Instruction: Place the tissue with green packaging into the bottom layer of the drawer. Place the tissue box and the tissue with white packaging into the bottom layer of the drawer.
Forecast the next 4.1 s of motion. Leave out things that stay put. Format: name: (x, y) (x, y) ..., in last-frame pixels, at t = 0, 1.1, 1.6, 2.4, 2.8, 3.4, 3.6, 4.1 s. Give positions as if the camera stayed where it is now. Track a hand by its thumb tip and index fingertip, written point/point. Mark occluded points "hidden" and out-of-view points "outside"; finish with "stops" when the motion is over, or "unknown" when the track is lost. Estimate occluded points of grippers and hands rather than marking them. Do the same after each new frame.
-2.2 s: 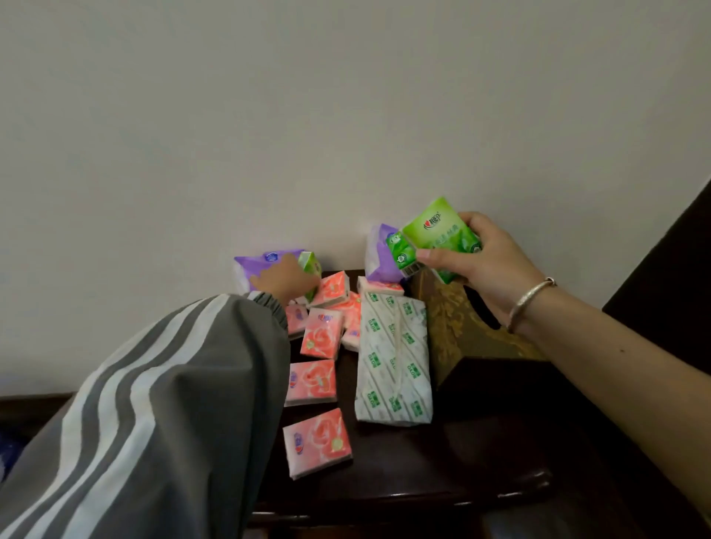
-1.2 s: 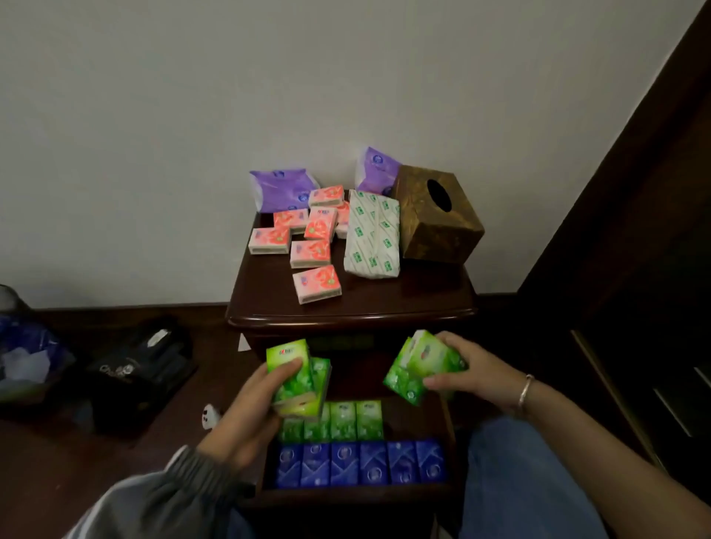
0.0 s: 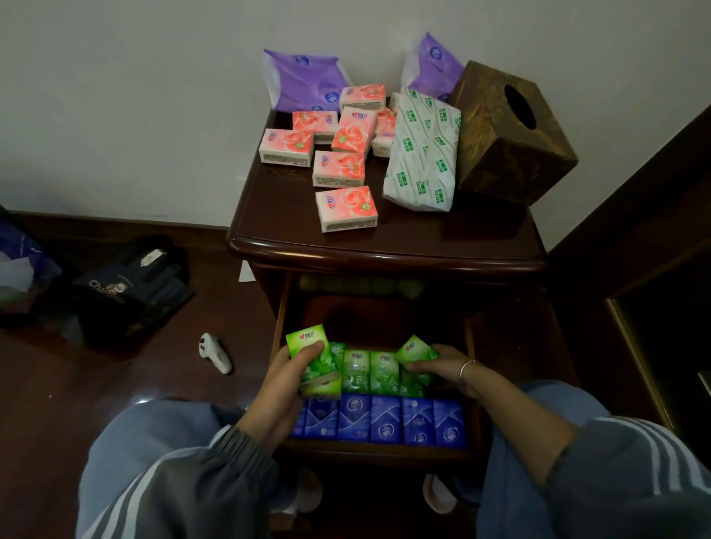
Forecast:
green pocket tissue packs: (314, 359) (318, 362) (388, 355) (413, 376) (411, 377) (417, 377) stops
green pocket tissue packs: (416, 360) (422, 377) (429, 367) (432, 379) (432, 385) (453, 378) stops
left hand: (322, 345)/(321, 338) (326, 347)/(324, 341) (400, 348)/(390, 340) (414, 365)/(413, 343) (410, 381)/(408, 348) (398, 343)/(402, 327) (387, 237)/(391, 231) (406, 153)/(384, 146)
right hand: (406, 368)/(413, 357) (435, 367)/(433, 364) (439, 355)/(431, 341) (447, 360)/(440, 351) (436, 366)/(427, 355) (458, 340)/(455, 303) (530, 254)/(542, 226) (507, 166)/(526, 118)

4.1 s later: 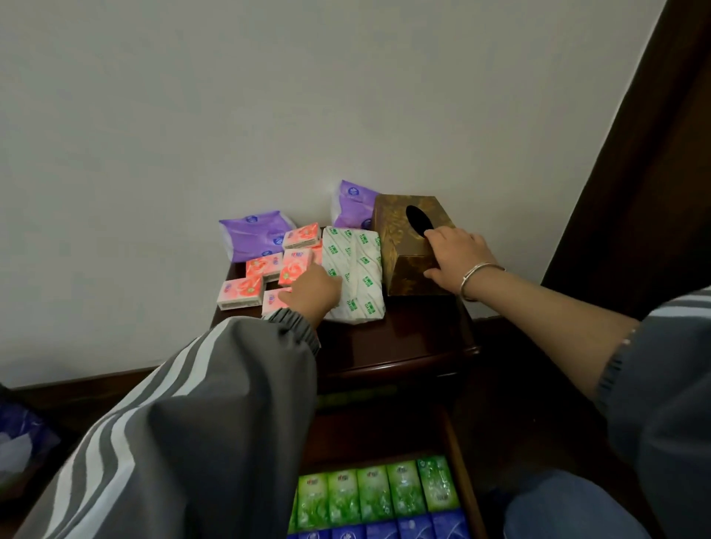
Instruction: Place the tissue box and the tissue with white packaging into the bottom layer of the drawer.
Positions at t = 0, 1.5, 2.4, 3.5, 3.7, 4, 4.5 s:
brown and gold tissue box: (413, 242) (332, 513) (332, 511) (394, 464) (378, 475) (341, 471) (315, 468)
white tissue pack with green print: (353, 275) outside outside (330, 530) outside stops
left hand: (338, 277)/(322, 273) (230, 492)/(289, 518) (277, 533)/outside outside (288, 500)/(302, 492) (277, 480)/(279, 474) (261, 493)/(255, 471)
right hand: (422, 270)/(425, 230) (430, 527)/(376, 503) (390, 488)/(398, 502) (459, 458)/(460, 463) (434, 460)/(441, 465) (397, 459)/(403, 473) (362, 449)/(375, 467)

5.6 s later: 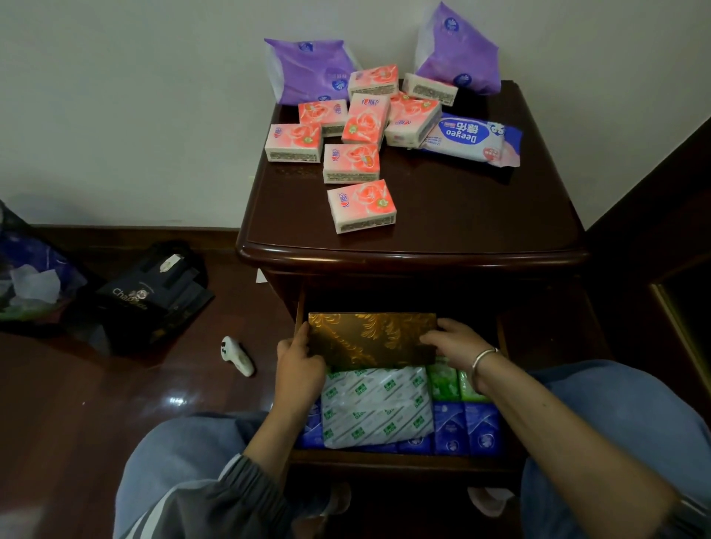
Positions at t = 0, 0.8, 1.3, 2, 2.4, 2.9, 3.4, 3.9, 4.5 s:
brown and gold tissue box: (371, 339) (365, 329) (362, 326) stops
white tissue pack with green print: (377, 407) (377, 407) (377, 407) (377, 407) (377, 407) (367, 407) (449, 379) (463, 341) (448, 325)
left hand: (314, 361)/(303, 321) (314, 356)/(303, 312) (306, 356)/(307, 320) (329, 354)/(329, 321) (328, 369)/(326, 337) (292, 372)/(301, 380) (292, 378)/(296, 379) stops
right hand: (418, 336)/(419, 325) (414, 334)/(416, 311) (416, 345)/(424, 315) (413, 357)/(403, 334) (426, 356)/(426, 332) (416, 395)/(423, 385) (505, 402)/(512, 401) (482, 374)/(477, 372) (463, 353)/(456, 356)

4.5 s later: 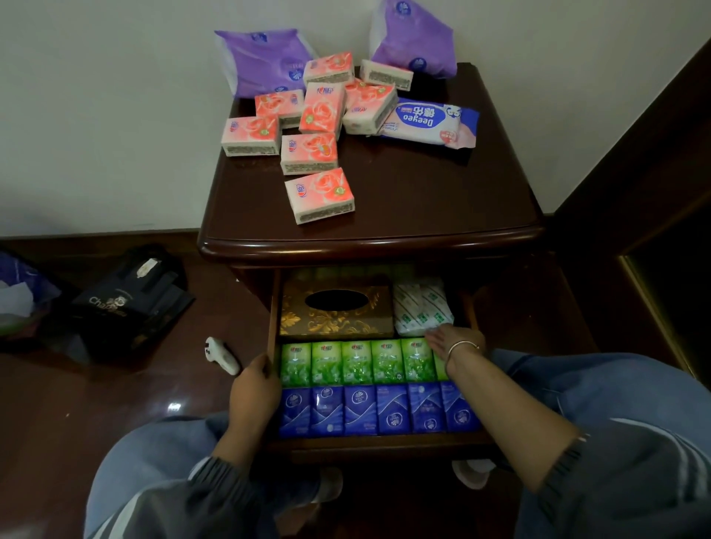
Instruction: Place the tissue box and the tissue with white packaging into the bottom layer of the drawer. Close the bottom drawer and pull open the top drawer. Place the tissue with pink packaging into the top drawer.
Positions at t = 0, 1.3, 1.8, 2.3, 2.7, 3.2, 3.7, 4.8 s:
wooden top drawer: (372, 264) (372, 264) (372, 264) (373, 275) (389, 298) (383, 302) (383, 357) (391, 353)
left hand: (269, 367)/(273, 374) (323, 213)/(302, 175) (218, 225)/(177, 208) (221, 266)/(240, 263) (233, 298)/(228, 302) (313, 305)/(297, 326) (284, 375)/(277, 435) (318, 211)/(270, 168)
right hand: (436, 334)/(431, 338) (452, 214)/(473, 184) (498, 243)/(544, 216) (485, 286)/(503, 262) (532, 307)/(533, 292) (492, 310)/(498, 314) (519, 383)/(534, 431) (460, 210)/(479, 185)

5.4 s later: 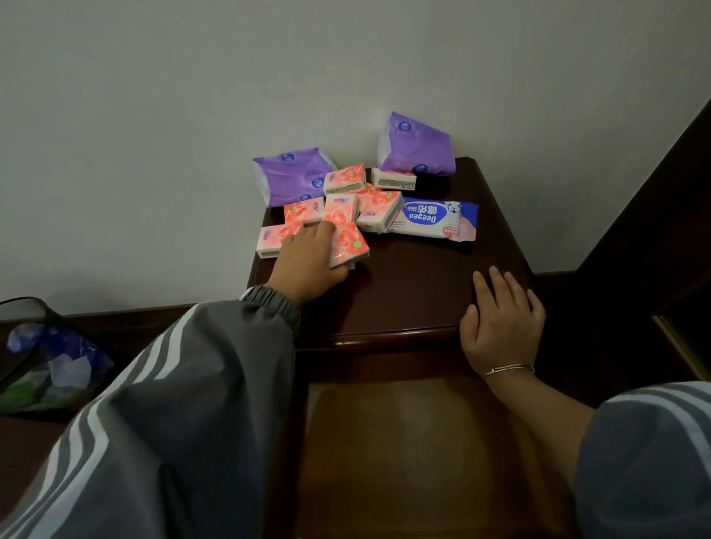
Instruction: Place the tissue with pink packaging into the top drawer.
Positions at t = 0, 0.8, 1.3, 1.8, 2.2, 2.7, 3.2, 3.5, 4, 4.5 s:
pair of pink tissue packs: (347, 243) (278, 288) (276, 288) (278, 287) (276, 286) (282, 396) (336, 448) (328, 478) (313, 500) (302, 521)
pair of pink tissue packs: (360, 210) (360, 210) (367, 213) (331, 211) (332, 205) (431, 418) (453, 454) stops
left hand: (350, 263)/(333, 227) (294, 300)/(261, 291) (292, 299)/(259, 293) (295, 298)/(263, 291) (294, 297)/(261, 292) (317, 405)/(286, 388) (366, 469)/(296, 420) (339, 427)/(350, 382) (335, 477)/(338, 449) (336, 482)/(320, 472)
right hand: (470, 303)/(482, 278) (447, 276)/(449, 257) (359, 232)/(368, 175) (334, 240)/(324, 189) (332, 234)/(329, 173) (411, 456)/(436, 372) (432, 489)/(470, 405) (435, 483)/(477, 403) stops

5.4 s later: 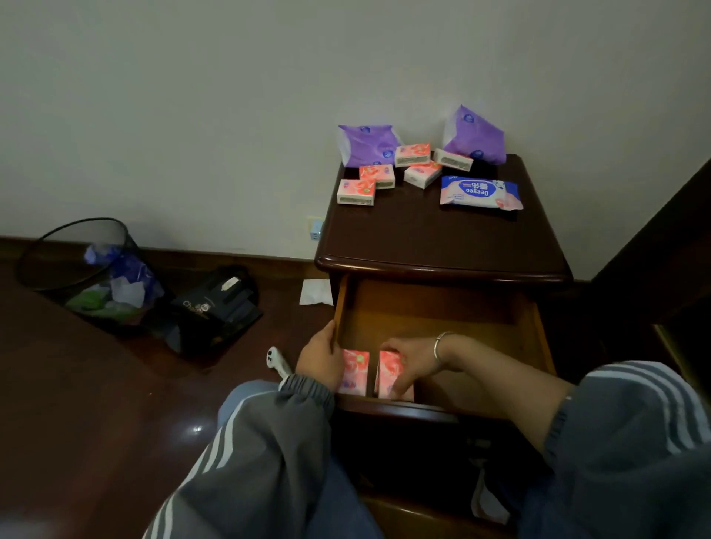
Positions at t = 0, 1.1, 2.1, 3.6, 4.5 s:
pair of pink tissue packs: (393, 376) (376, 379) stops
pair of pink tissue packs: (366, 186) (366, 186) (366, 186) (367, 196) (348, 216)
left hand: (331, 340)/(329, 316) (320, 348)/(319, 323) (315, 270)/(311, 247) (377, 208)/(357, 190) (355, 221)/(334, 210)
right hand: (390, 394)/(378, 348) (375, 366)/(385, 356) (482, 231)/(497, 211) (490, 242)/(497, 226) (384, 167)/(390, 138)

